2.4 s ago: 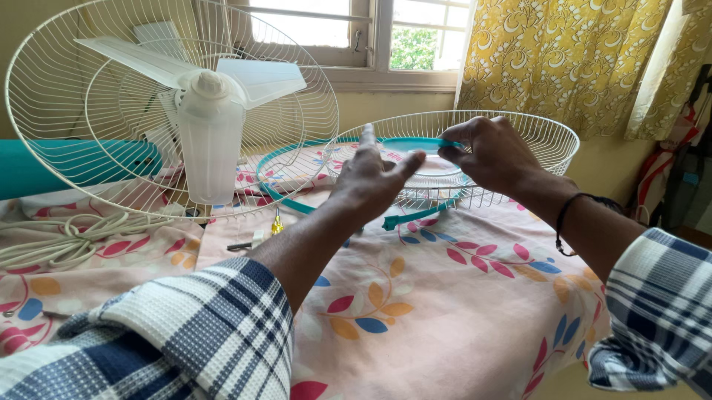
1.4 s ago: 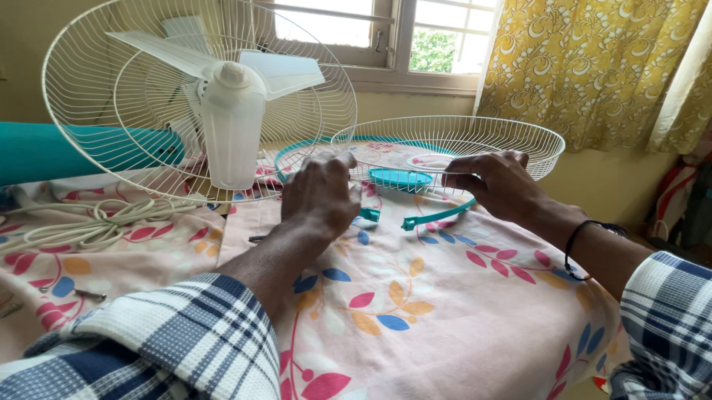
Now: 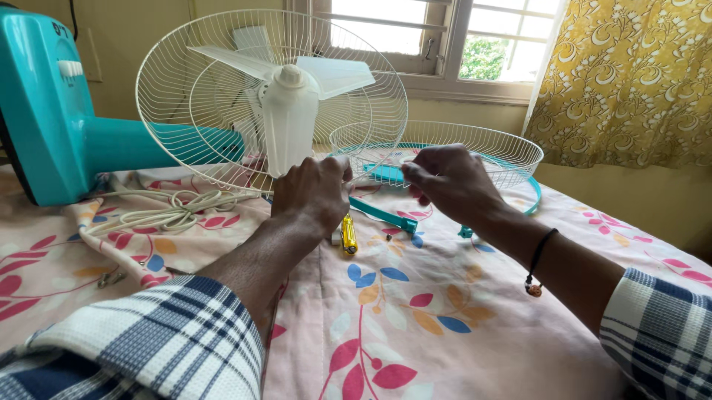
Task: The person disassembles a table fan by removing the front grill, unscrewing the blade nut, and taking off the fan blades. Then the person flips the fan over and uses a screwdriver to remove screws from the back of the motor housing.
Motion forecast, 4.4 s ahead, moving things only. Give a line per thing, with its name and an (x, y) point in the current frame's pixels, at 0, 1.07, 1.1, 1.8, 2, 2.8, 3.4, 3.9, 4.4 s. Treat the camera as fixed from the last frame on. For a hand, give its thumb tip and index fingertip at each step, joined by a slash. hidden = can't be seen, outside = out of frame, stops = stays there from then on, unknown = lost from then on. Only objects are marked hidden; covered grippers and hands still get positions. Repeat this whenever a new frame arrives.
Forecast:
white wire front grill with teal badge: (434, 156) (435, 170) stops
teal table fan with rear grill: (254, 117) (265, 130) (266, 130) (264, 128) (263, 126) (256, 118) (243, 110) (251, 132) (251, 147)
translucent three-blade fan propeller: (289, 90) (289, 90) (289, 90) (298, 98) (298, 95) (293, 83) (282, 61) (294, 86) (296, 103)
white plastic blade nut: (289, 76) (289, 76) (289, 76) (300, 82) (298, 81) (293, 68) (278, 41) (292, 69) (293, 88)
left hand: (348, 189)/(344, 185) (220, 181)/(196, 169) (218, 181)/(189, 168) (184, 142)/(207, 172) (164, 123)/(224, 156) (163, 162)/(238, 177) (161, 92)/(221, 114) (204, 181)/(223, 174) (162, 164)/(100, 144)
right hand: (406, 170)/(412, 184) (368, 183)/(364, 189) (369, 182)/(364, 189) (367, 174)/(351, 173) (369, 159)/(357, 162) (386, 143)/(389, 122) (403, 147)/(411, 116) (405, 184)/(407, 153) (398, 189)/(392, 180)

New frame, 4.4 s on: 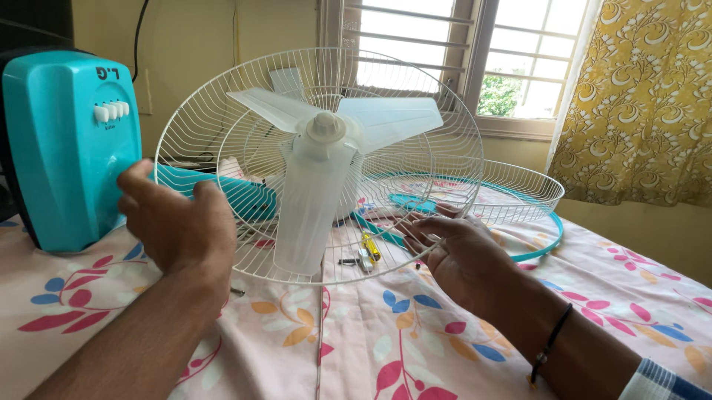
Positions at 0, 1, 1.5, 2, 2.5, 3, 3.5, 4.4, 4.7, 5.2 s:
teal table fan with rear grill: (278, 176) (297, 188) stops
translucent three-blade fan propeller: (324, 138) (329, 153) (350, 151) (346, 152) (346, 151) stops
white plastic blade nut: (324, 126) (333, 148) (333, 148) (343, 145) (347, 141) (347, 137) (349, 138) (351, 135) stops
left hand: (198, 191)/(145, 172) (305, 133)/(282, 144) (326, 141)/(294, 147) (328, 145)/(284, 136) (318, 145)/(290, 136) (307, 135)/(260, 111) (358, 144)/(338, 122) (358, 124)/(326, 146) (365, 141)/(322, 138) (361, 123)/(330, 146)
right hand: (416, 217)/(409, 208) (348, 168)/(356, 144) (373, 161)/(371, 139) (330, 140)/(355, 127) (330, 141)/(354, 128) (392, 144)/(406, 139) (368, 172)/(385, 198) (380, 166)/(389, 186) stops

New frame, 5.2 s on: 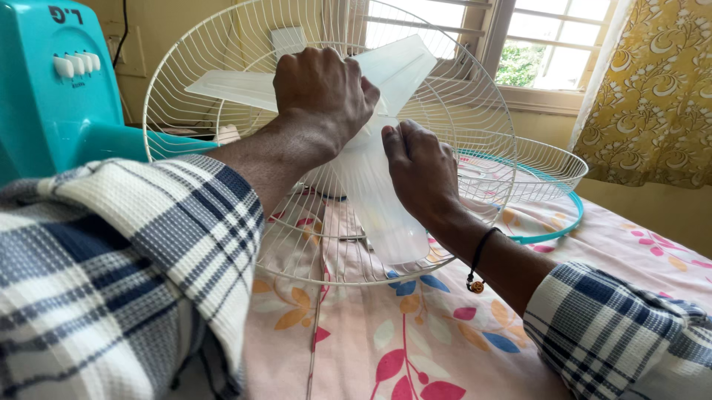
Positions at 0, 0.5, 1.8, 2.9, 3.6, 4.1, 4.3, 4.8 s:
left hand: (366, 80)/(331, 107) (372, 104)/(337, 90) (370, 104)/(317, 112) (371, 97)/(328, 122) (364, 114)/(308, 100) (367, 91)/(325, 117) (375, 90)/(326, 111) (358, 106)/(339, 77)
right hand: (389, 129)/(399, 154) (386, 132)/(391, 152) (379, 138)/(384, 157) (388, 133)/(393, 152) stops

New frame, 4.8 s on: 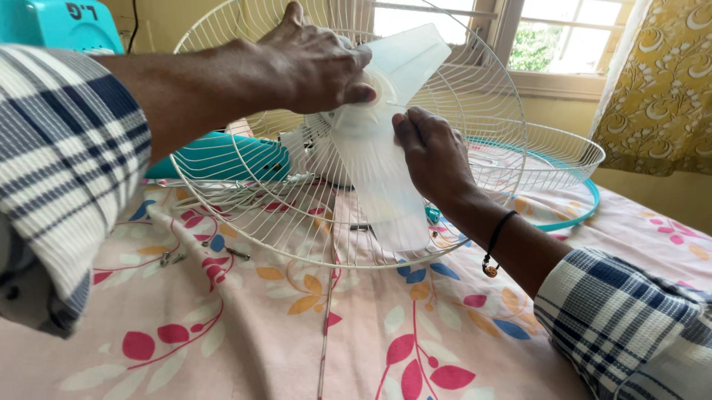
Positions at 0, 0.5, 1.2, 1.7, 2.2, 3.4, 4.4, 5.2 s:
left hand: (370, 91)/(351, 62) (397, 97)/(345, 82) (379, 92)/(373, 67) (389, 97)/(352, 68) (377, 93)/(362, 65) (373, 103)/(346, 62) (366, 130)/(335, 125) (365, 129)/(332, 112)
right hand: (397, 117)/(404, 137) (400, 120)/(407, 139) (400, 119)/(405, 139) (400, 119)/(407, 139) (401, 118)/(404, 138) (401, 121)/(407, 143) (385, 94)/(396, 65) (377, 99)/(379, 83)

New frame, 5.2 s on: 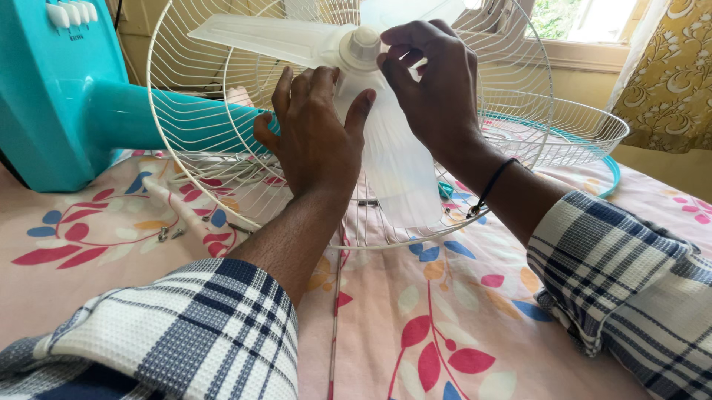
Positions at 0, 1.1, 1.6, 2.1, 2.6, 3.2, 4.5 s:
right hand: (383, 59)/(387, 40) (375, 54)/(345, 39) (358, 54)/(352, 27) (404, 1)/outside (365, 47)/(374, 30) (385, 49)/(350, 31) (382, 54)/(342, 10)

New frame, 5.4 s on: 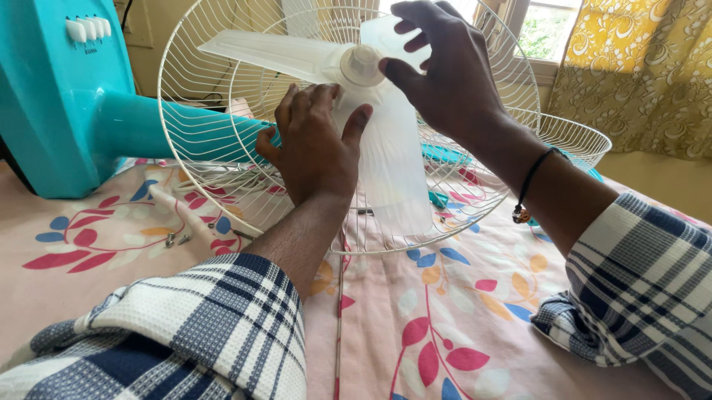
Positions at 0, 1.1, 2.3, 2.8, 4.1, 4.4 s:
white plastic blade nut: (363, 63) (362, 61) (359, 61) (362, 69) (380, 80) (390, 79)
left hand: (367, 110)/(333, 91) (363, 109)/(331, 91) (360, 108)/(328, 89) (361, 109)/(328, 91) (355, 110)/(327, 97) (358, 137)/(325, 97)
right hand: (381, 65)/(393, 10) (355, 66)/(370, 5) (376, 46)/(349, 7) (352, 74)/(364, 52) (375, 102)/(390, 78) (389, 98)/(401, 74)

